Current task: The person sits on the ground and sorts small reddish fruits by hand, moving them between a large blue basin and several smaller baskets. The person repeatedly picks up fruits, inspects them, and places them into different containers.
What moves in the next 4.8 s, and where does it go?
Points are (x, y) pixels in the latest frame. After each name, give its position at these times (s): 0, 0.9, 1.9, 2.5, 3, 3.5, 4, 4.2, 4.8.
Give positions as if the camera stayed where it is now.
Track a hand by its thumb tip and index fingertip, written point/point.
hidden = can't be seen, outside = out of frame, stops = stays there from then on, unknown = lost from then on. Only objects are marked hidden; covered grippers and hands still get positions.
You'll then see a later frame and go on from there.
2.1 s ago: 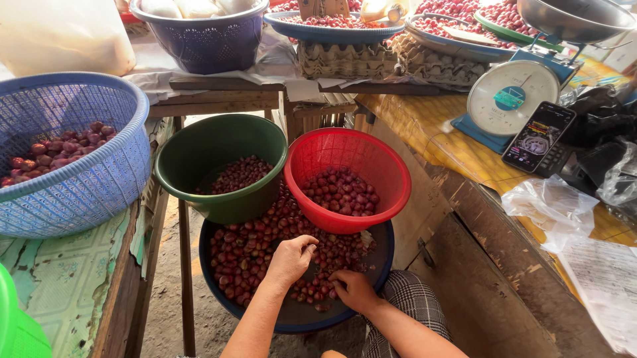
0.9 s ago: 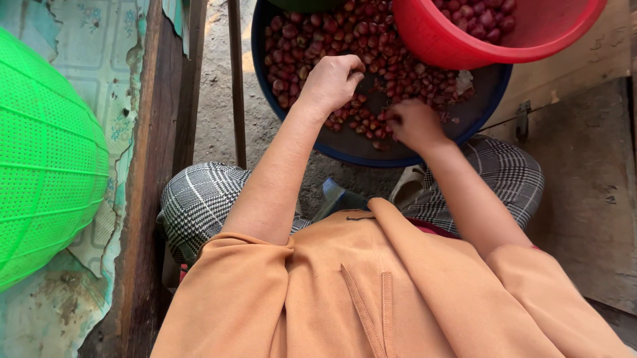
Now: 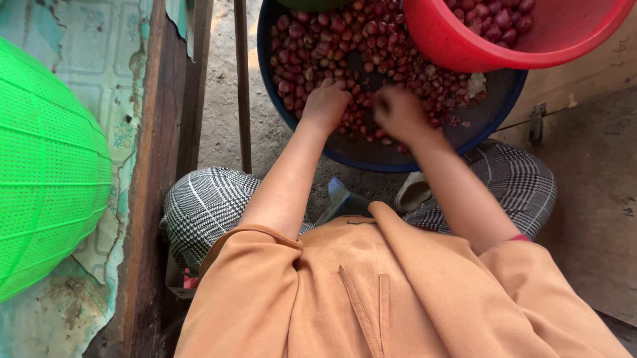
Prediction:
handful of red shallots: hidden hidden (391, 84) (391, 83) (370, 84) (355, 69) (352, 79) stops
left hand: (338, 106)/(347, 103) (352, 80)/(351, 71) (384, 79)/(387, 74) (393, 85)/(390, 80) (371, 70)/(381, 74) (349, 36)/(349, 62) (350, 55)/(351, 70) (352, 58)/(352, 67) (351, 62)/(353, 62)
right hand: (377, 104)/(375, 94) (395, 137)/(393, 125) (409, 73)/(406, 78) (400, 69)/(398, 76) (401, 59)/(401, 66) (432, 97)/(436, 90) (408, 118)/(415, 110) (427, 101)/(431, 91) (416, 78)/(416, 82)

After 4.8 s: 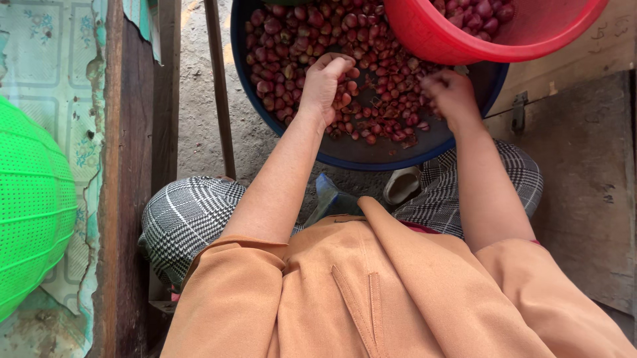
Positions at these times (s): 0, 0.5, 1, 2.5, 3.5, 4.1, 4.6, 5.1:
handful of red shallots: (343, 85) (310, 49) (289, 29) (290, 27) (278, 22) (283, 23) (280, 18) (277, 15)
left hand: (347, 60)/(349, 60) (310, 18)/(314, 18) outside outside/(287, 11) outside/(273, 4) outside/(275, 6) outside/(273, 3) outside
right hand: (421, 76)/(421, 80) (378, 89)/(375, 80) (329, 105)/(330, 90) (390, 15)/(386, 11) (305, 95)/(311, 77) (345, 57)/(345, 48) (347, 55)/(350, 47) (306, 89)/(313, 74)

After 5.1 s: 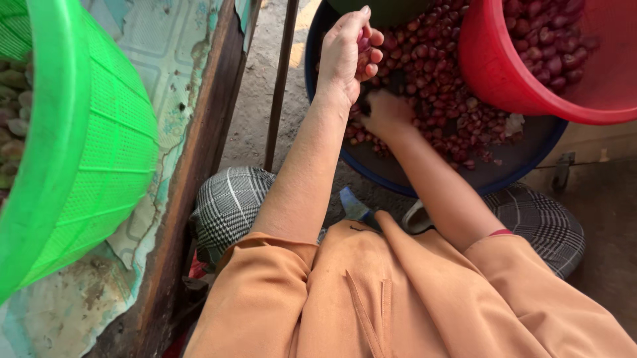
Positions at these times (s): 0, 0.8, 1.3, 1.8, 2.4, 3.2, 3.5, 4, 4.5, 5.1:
handful of red shallots: (363, 54) (404, 98) (399, 52) hidden hidden hidden hidden hidden hidden hidden
left hand: (363, 12)/(361, 35) (410, 50)/(421, 55) (331, 9)/(344, 16) (312, 28)/(323, 37) (303, 57)/(307, 58) (346, 135)/(344, 131) (351, 129)/(353, 109) (353, 144)/(361, 136) (369, 136)/(361, 134) (368, 134)/(368, 129)
right hand: (358, 118)/(368, 105) (432, 66)/(404, 73) (424, 21)/(405, 37) unknown

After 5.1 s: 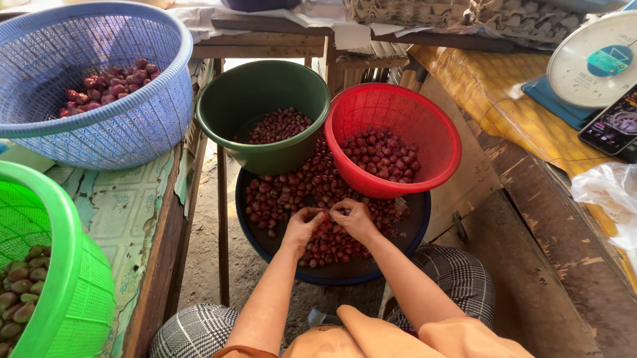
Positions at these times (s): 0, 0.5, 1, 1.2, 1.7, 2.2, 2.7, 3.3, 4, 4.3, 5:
handful of red shallots: (320, 223) (322, 219) (330, 235) (332, 233) (411, 137) hidden hidden hidden hidden hidden hidden
left hand: (325, 212)/(324, 210) (323, 207)/(324, 206) (333, 204)/(324, 194) (335, 199)/(330, 188) (286, 186)/(283, 185) (299, 236)/(300, 232) (295, 235)/(289, 227) (286, 216)/(293, 227) (283, 237)/(281, 230) (284, 238)/(284, 227) (304, 240)/(298, 234)
right hand: (327, 209)/(327, 208) (329, 204)/(327, 204) (333, 197)/(322, 209) (329, 198)/(323, 209) (405, 138)/(404, 138) (318, 246)/(313, 235) (311, 246)/(300, 241) (298, 240)/(293, 232) (307, 223)/(306, 216) (295, 219)/(293, 215) (311, 215)/(311, 213)

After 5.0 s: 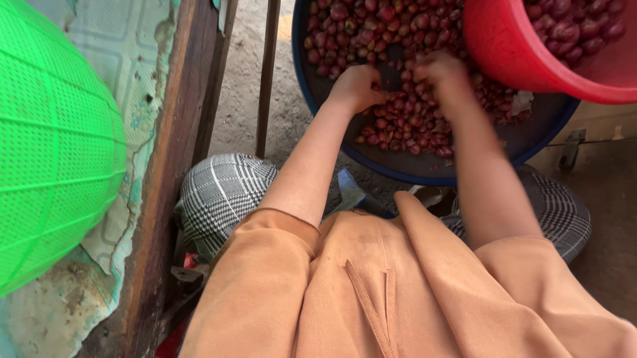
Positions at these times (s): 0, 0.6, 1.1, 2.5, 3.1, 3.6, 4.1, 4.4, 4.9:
handful of red shallots: hidden hidden hidden hidden (383, 78) (372, 64) stops
left hand: (385, 99)/(379, 89) (386, 93)/(379, 92) (380, 69)/(385, 69) (380, 47)/(380, 39) (381, 33)/(394, 52) (368, 23)/(381, 39) stops
right hand: (412, 70)/(411, 65) (433, 112)/(430, 99) (412, 118)/(420, 102) (418, 61)/(419, 58) (413, 104)/(413, 95) (409, 113)/(412, 100) (461, 107)/(465, 103) (387, 145)/(387, 137) (447, 108)/(456, 98)

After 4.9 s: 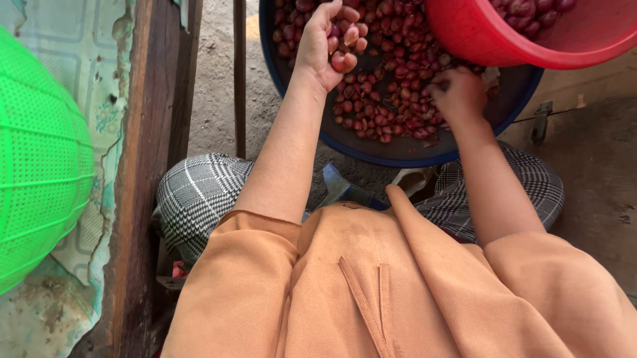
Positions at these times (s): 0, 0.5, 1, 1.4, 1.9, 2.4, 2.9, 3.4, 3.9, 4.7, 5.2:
handful of red shallots: (342, 43) (343, 46) (369, 69) (370, 10) hidden hidden hidden hidden hidden hidden hidden
small handful of red shallots: hidden hidden (426, 74) (418, 80) (411, 77) (406, 96) (401, 112) (408, 124) hidden hidden hidden
left hand: (336, 3)/(350, 18) (338, 5)/(352, 20) (372, 32)/(381, 49) outside unknown
right hand: (421, 87)/(428, 77) (426, 69)/(425, 70) (430, 55)/(419, 47) (423, 57)/(411, 49) (425, 56)/(415, 59) (379, 118)/(360, 108) (382, 101)/(381, 95) (390, 111)/(383, 113) (384, 119)/(384, 117) (351, 101)/(353, 98) (348, 95)/(352, 98)

